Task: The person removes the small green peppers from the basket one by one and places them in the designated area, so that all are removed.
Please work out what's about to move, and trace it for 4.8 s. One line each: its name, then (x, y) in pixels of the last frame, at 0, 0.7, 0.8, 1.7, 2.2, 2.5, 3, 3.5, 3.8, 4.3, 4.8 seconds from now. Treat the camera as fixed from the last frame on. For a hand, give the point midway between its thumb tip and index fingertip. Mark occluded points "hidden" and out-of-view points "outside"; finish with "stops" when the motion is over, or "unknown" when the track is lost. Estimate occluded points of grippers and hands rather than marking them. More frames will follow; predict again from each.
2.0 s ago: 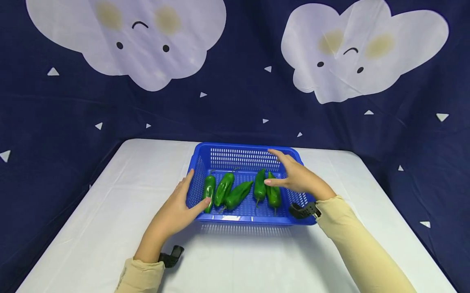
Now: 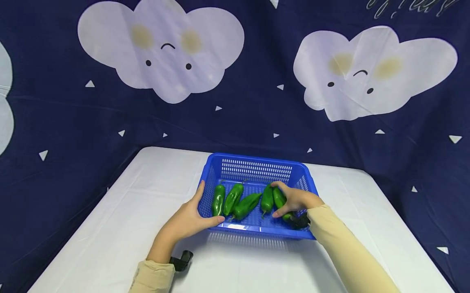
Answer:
small green pepper: (281, 203) (280, 191) (279, 189) (296, 183) (321, 187) (337, 192) (352, 198) (350, 206) (347, 215) (345, 221) (345, 221)
right hand: (272, 201) (272, 186) (271, 183) (288, 177) (313, 179) (329, 183) (344, 189) (342, 198) (337, 209) (335, 211) (327, 178)

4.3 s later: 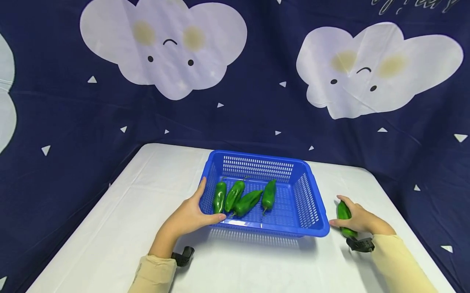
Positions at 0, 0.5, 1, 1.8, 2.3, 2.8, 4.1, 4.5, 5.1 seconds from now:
right hand: (336, 209) (329, 176) (284, 157) (262, 180) (259, 192) stops

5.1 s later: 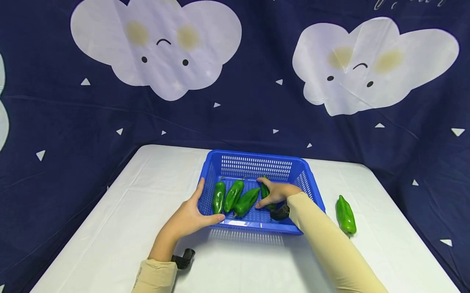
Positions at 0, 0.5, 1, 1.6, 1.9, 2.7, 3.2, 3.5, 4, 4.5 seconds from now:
small green pepper: (266, 195) (266, 194) (265, 194) (265, 194) (266, 194) (266, 194) (266, 193) (267, 192) (264, 178) (268, 169)
right hand: (257, 193) (257, 193) (257, 193) (257, 193) (257, 193) (257, 193) (257, 193) (258, 192) (254, 176) (257, 168)

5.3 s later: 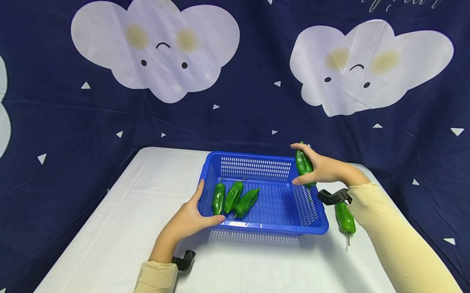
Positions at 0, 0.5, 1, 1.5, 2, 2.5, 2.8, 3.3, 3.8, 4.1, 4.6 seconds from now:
small green pepper: (305, 167) (334, 170) (342, 175) (336, 190) (325, 202) (327, 210) (327, 206) (328, 210) stops
right hand: (293, 164) (323, 164) (331, 170) (326, 186) (316, 201) (316, 207) (317, 203) (319, 179) (300, 162) (277, 159) (252, 154)

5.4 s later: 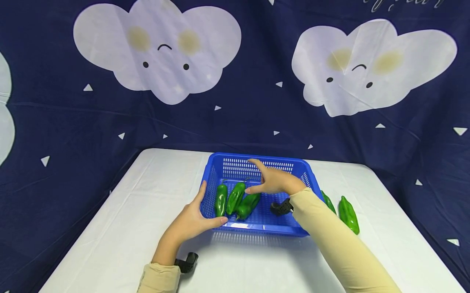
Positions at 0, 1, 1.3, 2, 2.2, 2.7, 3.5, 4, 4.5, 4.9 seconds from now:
right hand: (247, 176) (243, 197) (245, 197) (244, 197) (245, 199) (247, 199) unknown

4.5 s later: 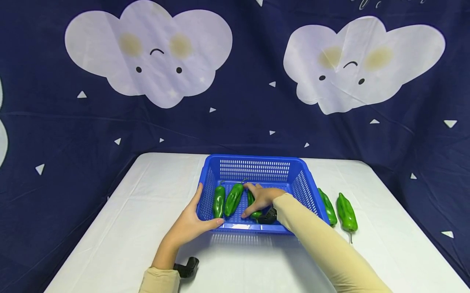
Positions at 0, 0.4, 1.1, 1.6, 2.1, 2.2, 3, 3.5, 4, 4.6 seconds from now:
small green pepper: (253, 203) (252, 203) (253, 203) (253, 203) (252, 203) (252, 202) (251, 183) (269, 178) (308, 177) (335, 183)

